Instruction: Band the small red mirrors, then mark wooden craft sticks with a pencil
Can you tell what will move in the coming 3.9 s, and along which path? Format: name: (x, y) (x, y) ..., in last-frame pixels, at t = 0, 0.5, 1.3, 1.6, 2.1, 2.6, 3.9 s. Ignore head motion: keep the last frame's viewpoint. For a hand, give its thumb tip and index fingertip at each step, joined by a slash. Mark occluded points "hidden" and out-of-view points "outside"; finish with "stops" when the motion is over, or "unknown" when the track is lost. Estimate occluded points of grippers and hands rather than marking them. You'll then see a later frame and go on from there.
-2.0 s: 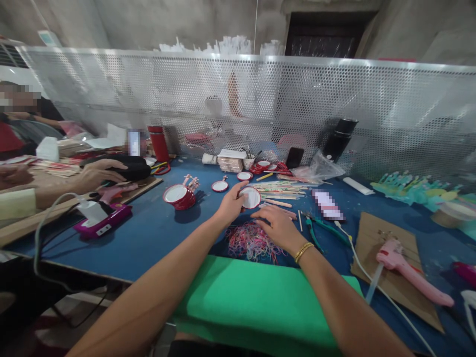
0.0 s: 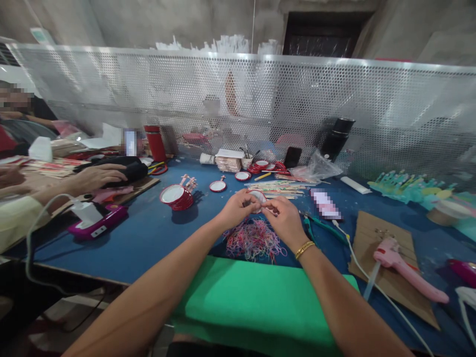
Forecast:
small round red-rimmed mirror: (257, 201) (255, 199) (256, 199) (256, 203) (263, 208) (266, 210) (267, 210)
left hand: (260, 205)/(258, 210) (257, 207)/(257, 209) (256, 197)/(252, 187) (257, 198)/(250, 202) (265, 205)/(260, 209) (267, 206)/(265, 210) (267, 206)/(263, 212)
right hand: (264, 208)/(262, 208) (266, 207)/(267, 212) (258, 213)/(267, 188) (253, 222)/(265, 192) (250, 229)/(262, 194) (252, 234)/(259, 193) (251, 229)/(259, 192)

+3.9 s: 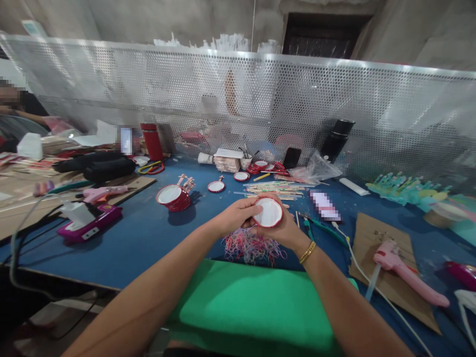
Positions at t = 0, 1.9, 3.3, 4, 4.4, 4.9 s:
small round red-rimmed mirror: (268, 212) (262, 201) stops
left hand: (268, 208)/(263, 214) (257, 205)/(266, 194) (257, 208)/(262, 193) (259, 211)/(263, 195) (260, 212)/(262, 195) (258, 203)/(259, 202)
right hand: (251, 232)/(259, 194) (270, 200)/(267, 191) (275, 197)/(273, 191) (275, 199)/(273, 192) (275, 200)/(273, 193) (277, 193)/(274, 201)

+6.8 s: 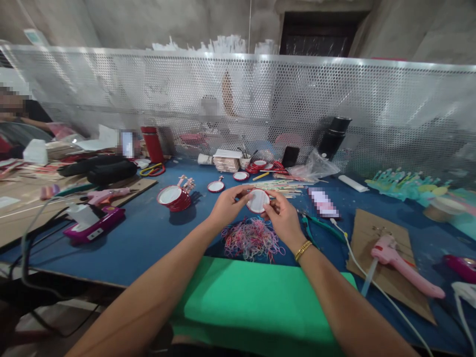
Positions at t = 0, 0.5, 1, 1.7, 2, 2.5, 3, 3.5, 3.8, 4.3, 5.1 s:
small round red-rimmed mirror: (257, 200) (256, 203) (256, 205) (259, 203) (252, 196) (248, 193) (249, 193) (249, 194) (250, 193) (247, 195) (252, 202)
small rubber band: hidden hidden hidden hidden hidden (257, 233) (260, 218) (264, 214) (263, 215) (261, 209) (261, 208)
left hand: (253, 196)/(255, 188) (253, 196)/(256, 189) (255, 195)/(255, 196) (258, 198)/(258, 191) (254, 198)/(251, 197) (252, 193)/(246, 195) (253, 192)/(248, 195) (251, 190)/(247, 195) (251, 190)/(248, 195) (249, 193)/(246, 184) (262, 207)/(260, 205)
right hand: (265, 205)/(264, 193) (264, 205)/(261, 193) (265, 204)/(265, 207) (266, 201)/(267, 204) (265, 203)/(265, 203) (257, 233)/(258, 234) (261, 217)/(261, 221) (268, 217)/(263, 217) (264, 215)/(264, 219) (263, 211)/(263, 216) (261, 210)/(262, 215)

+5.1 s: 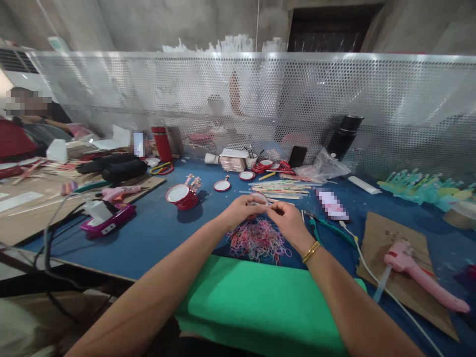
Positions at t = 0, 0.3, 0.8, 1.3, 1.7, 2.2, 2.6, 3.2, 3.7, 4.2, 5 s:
small round red-rimmed mirror: (258, 201) (260, 205) (255, 201) (253, 199) (257, 194) (264, 203) (268, 207) (270, 210) (272, 208) (272, 207) (270, 204)
small rubber band: (267, 207) (267, 208) (256, 212) (250, 217) (269, 200) hidden hidden hidden hidden hidden hidden
left hand: (268, 207)/(266, 205) (269, 211)/(264, 213) (257, 205)/(255, 209) (255, 203)/(256, 205) (262, 199)/(257, 195) (262, 201)/(258, 197) (265, 204)/(258, 208) (266, 206)/(262, 207) (268, 204)/(262, 207) (269, 203)/(263, 207) (266, 200)/(260, 203)
right hand: (266, 209)/(267, 215) (267, 209)/(267, 215) (262, 216)/(259, 222) (251, 229)/(248, 223) (270, 207)/(278, 185) (261, 221)/(271, 192) (258, 225)/(269, 193) (256, 233)/(265, 196) (257, 229)/(265, 195) (256, 227)/(264, 190) (259, 217)/(266, 193)

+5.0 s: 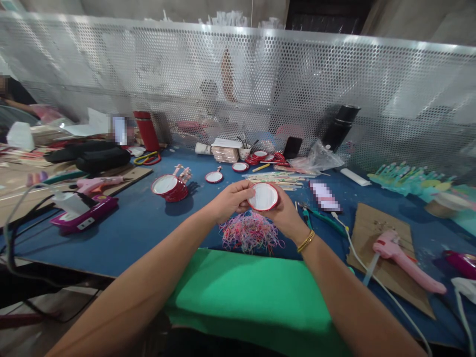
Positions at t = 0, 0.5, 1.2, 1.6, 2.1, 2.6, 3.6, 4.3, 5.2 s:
small round red-rimmed mirror: (263, 196) (258, 195) (264, 193) (263, 194) (263, 195) (255, 198) stops
left hand: (260, 192)/(253, 196) (257, 190)/(249, 194) (259, 206)/(263, 181) (258, 207)/(264, 184) (258, 208)/(265, 186) (256, 197)/(256, 188) (254, 189)/(251, 188) (252, 187)/(246, 188) (258, 197)/(252, 194)
right hand: (252, 210)/(260, 185) (272, 187)/(269, 191) (270, 194)/(269, 182) (270, 195)/(267, 183) (269, 195)/(266, 183) (257, 203)/(257, 185) (253, 213)/(253, 184) stops

